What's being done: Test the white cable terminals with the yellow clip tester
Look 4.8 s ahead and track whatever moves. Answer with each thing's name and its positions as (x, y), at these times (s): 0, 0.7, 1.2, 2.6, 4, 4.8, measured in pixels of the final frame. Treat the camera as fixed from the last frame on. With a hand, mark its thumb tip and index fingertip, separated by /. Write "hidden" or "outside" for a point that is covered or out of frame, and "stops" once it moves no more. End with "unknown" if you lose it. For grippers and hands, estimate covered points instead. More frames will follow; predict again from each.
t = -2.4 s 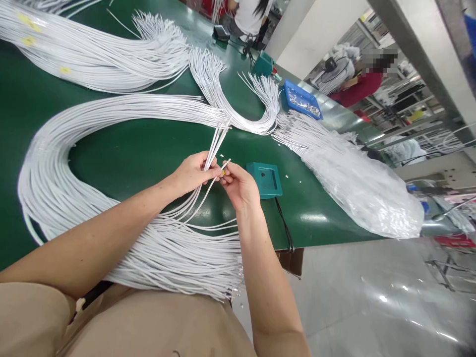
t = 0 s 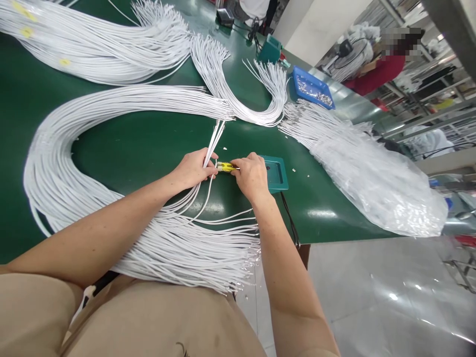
left hand: (218, 170)/(217, 160) (213, 172)/(216, 163) (227, 172)/(228, 157) (225, 172)/(229, 160) (214, 171)/(215, 161) (229, 160)/(228, 164)
right hand: (233, 168)/(229, 166) (226, 168)/(221, 168) (205, 195)/(200, 199) (225, 164)/(224, 171) (231, 168)/(226, 167) (202, 228)/(197, 227)

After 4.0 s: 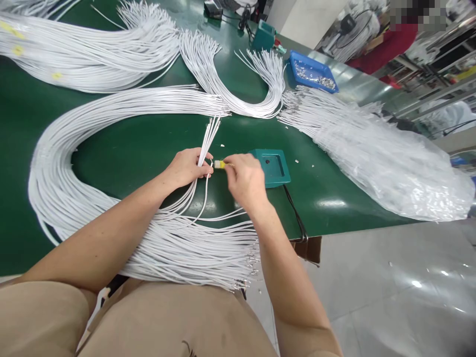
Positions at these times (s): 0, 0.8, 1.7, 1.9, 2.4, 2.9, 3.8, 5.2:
left hand: (211, 170)/(212, 160) (223, 157)/(223, 162) (220, 160)/(207, 156) (220, 162)/(207, 156) (220, 161)/(210, 157) (220, 162)/(210, 158) (220, 160)/(223, 138) (217, 168)/(215, 156)
right hand: (228, 165)/(223, 165) (204, 228)/(199, 227) (251, 120)/(240, 134) (216, 143)/(224, 144) (225, 144)/(222, 149) (225, 139)/(220, 147) (226, 144)/(221, 148) (234, 162)/(230, 163)

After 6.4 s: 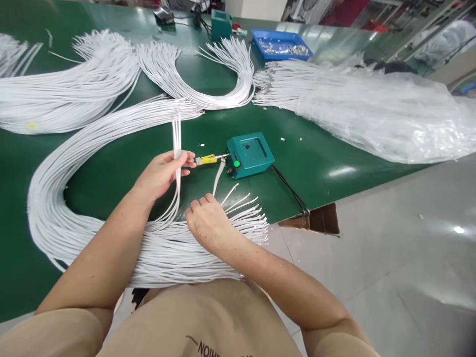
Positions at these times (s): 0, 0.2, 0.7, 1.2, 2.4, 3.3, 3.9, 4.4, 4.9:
small bunch of white cables: (178, 167) (178, 169) (194, 163) (176, 160) (172, 163) (180, 164) (183, 166) (186, 167) (178, 165)
left hand: (191, 153)/(194, 157) (192, 158)/(192, 151) (204, 163)/(204, 162) (195, 157)/(184, 156) (191, 157)/(180, 157) (194, 161)/(199, 149) (198, 169)/(193, 157) (198, 170)/(196, 160) (195, 165)/(195, 157)
right hand: (194, 216)/(195, 221) (199, 225)/(194, 227) (198, 134)/(207, 146) (206, 107)/(204, 118) (178, 128)/(185, 143) (198, 153)/(201, 159) (216, 158)/(214, 159) (211, 155)/(209, 152) (190, 208)/(190, 212)

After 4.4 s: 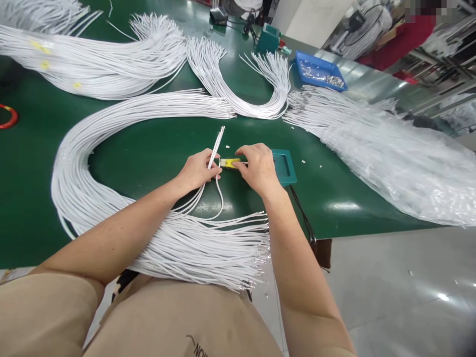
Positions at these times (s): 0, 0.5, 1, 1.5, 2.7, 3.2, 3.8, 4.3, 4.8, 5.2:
left hand: (221, 171)/(220, 160) (223, 166)/(222, 158) (231, 168)/(229, 158) (225, 162)/(214, 156) (224, 161)/(212, 157) (225, 160)/(225, 141) (224, 166)/(224, 152) (221, 171)/(221, 158) (220, 172)/(220, 159) (225, 169)/(223, 155)
right hand: (238, 160)/(237, 156) (206, 206)/(203, 210) (236, 147)/(233, 154) (227, 135)/(228, 144) (223, 129)/(223, 148) (225, 146)/(225, 148) (238, 160)/(235, 156) (241, 163)/(238, 165) (231, 163)/(229, 162) (232, 162)/(226, 165)

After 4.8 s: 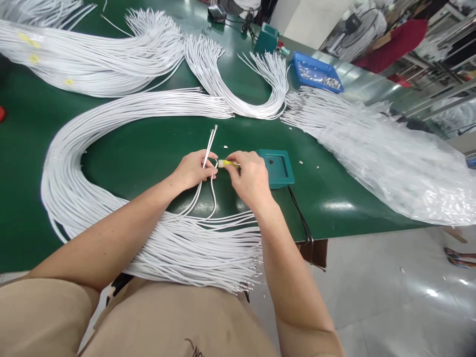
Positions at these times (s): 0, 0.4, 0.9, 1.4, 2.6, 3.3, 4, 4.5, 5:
left hand: (217, 172)/(217, 160) (223, 169)/(220, 155) (223, 168)/(222, 156) (221, 170)/(219, 159) (215, 170)/(216, 156) (227, 159)/(228, 166) (227, 158)/(228, 151) (227, 160)/(217, 158) (225, 164)/(212, 160)
right hand: (229, 164)/(227, 163) (230, 162)/(224, 165) (231, 155)/(229, 160) (236, 164)/(233, 161) (202, 194)/(204, 196) (208, 231)/(205, 234) (224, 148)/(223, 157) (229, 145)/(224, 149) (221, 134)/(223, 150)

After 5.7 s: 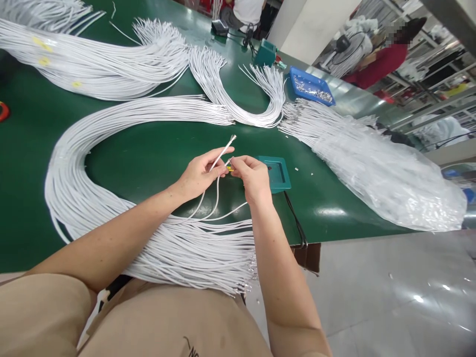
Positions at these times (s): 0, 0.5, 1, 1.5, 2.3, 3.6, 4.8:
small bunch of white cables: (210, 173) (215, 175) (207, 172) (209, 173) (207, 175) (208, 173) (221, 179)
left hand: (228, 169)/(233, 150) (228, 170)/(232, 157) (224, 174)/(221, 162) (224, 173)/(222, 162) (222, 174)/(219, 163) (227, 165)/(225, 165) (233, 170)/(225, 167)
right hand: (232, 158)/(229, 163) (230, 162)/(226, 171) (233, 162)/(229, 165) (231, 162)/(228, 165) (238, 168)/(235, 168) (208, 214)/(203, 217) (228, 157)/(228, 162)

